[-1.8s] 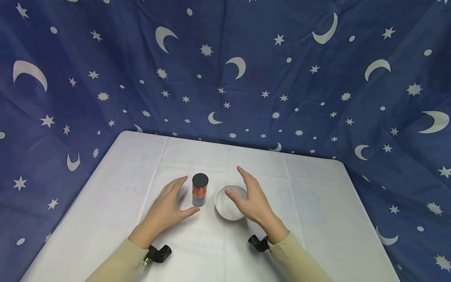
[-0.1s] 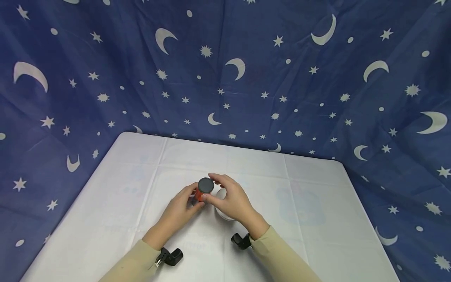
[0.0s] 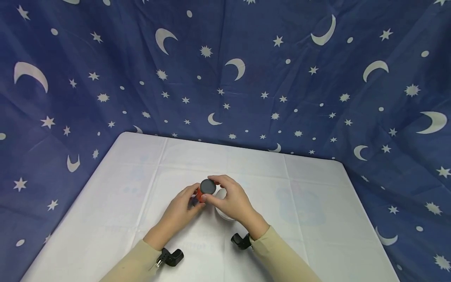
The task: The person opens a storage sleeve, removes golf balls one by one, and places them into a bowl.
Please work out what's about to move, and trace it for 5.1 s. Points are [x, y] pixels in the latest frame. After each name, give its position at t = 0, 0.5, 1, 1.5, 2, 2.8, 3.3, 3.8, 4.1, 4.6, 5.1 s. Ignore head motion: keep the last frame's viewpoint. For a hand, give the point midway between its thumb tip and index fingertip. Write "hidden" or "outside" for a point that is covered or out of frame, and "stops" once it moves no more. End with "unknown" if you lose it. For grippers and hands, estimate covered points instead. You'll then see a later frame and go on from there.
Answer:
clear plastic storage tube: [201, 195] [201, 197] [198, 196] [196, 198] [192, 202] [190, 200] [191, 201] [190, 199] stops
black round cap: [208, 186] [209, 188] [212, 190] [210, 197] [207, 205] [206, 202] [207, 206] [216, 198] [219, 196] [216, 208] [209, 226]
orange golf ball: [203, 192] [203, 193] [204, 192] [201, 197] [199, 203] [197, 201] [199, 203] [197, 200] [193, 198] stops
orange golf ball: [199, 197] [199, 198] [196, 196] [193, 199] [190, 202] [187, 200] [189, 202] [185, 199] [182, 198] stops
left hand: [203, 194] [205, 197] [199, 195] [196, 198] [190, 201] [190, 201] [190, 202] [189, 201] stops
right hand: [204, 187] [206, 188] [208, 190] [206, 198] [204, 207] [204, 204] [207, 208] [215, 202] [218, 199] [216, 210] [207, 227]

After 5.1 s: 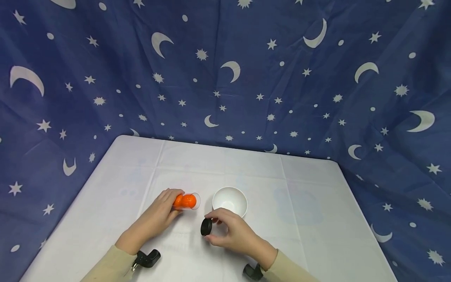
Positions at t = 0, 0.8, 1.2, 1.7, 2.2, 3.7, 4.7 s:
clear plastic storage tube: [184, 201] [184, 204] [184, 204] [184, 204] [187, 205] [195, 202] [197, 200]
black round cap: [206, 226] [208, 242] stops
orange golf ball: [190, 201] [188, 203] [189, 203] [189, 204] [194, 205] [207, 203] [215, 205]
orange golf ball: [179, 202] [178, 204] [178, 204] [179, 205] [182, 205] [193, 202] [201, 201]
left hand: [183, 203] [183, 205] [182, 205] [183, 205] [186, 206] [195, 202] [195, 199]
right hand: [205, 228] [207, 244] [209, 244] [205, 233] [210, 212] [214, 206] [214, 206]

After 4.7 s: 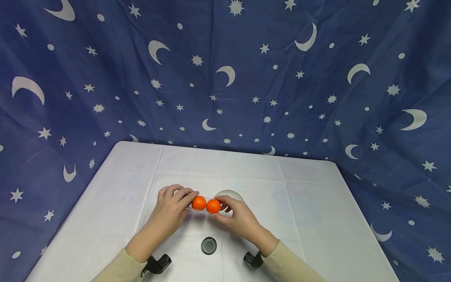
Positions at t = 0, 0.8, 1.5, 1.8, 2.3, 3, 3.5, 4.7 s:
orange golf ball: [213, 207] [215, 205] [223, 199] [220, 202] [218, 205] [223, 209] stops
right hand: [212, 208] [213, 207] [221, 202] [218, 203] [218, 207] [223, 202] [219, 207] [213, 209]

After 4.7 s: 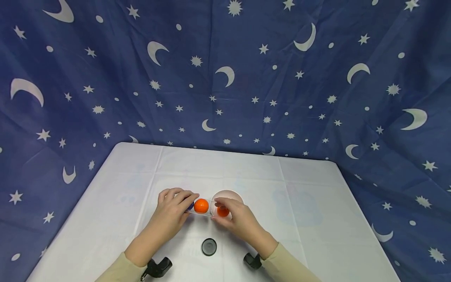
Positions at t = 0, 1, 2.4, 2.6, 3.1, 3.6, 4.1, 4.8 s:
orange golf ball: [202, 206] [200, 204] [214, 204] [221, 200] [228, 195] [225, 198] [227, 202] [229, 206]
right hand: [213, 210] [212, 208] [214, 206] [219, 202] [227, 196] [225, 198] stops

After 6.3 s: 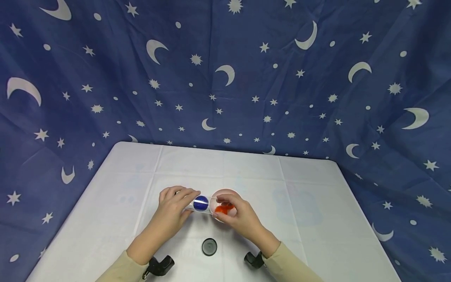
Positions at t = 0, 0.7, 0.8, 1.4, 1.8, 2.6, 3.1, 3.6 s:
clear plastic storage tube: [196, 202] [198, 201] [198, 201] [199, 201] [200, 201] [192, 202] [187, 206] [186, 206]
blue golf ball: [201, 204] [201, 203] [201, 203] [205, 203] [216, 205] [219, 202] stops
left hand: [195, 202] [195, 201] [195, 200] [196, 199] [196, 199] [190, 201] [184, 205] [184, 205]

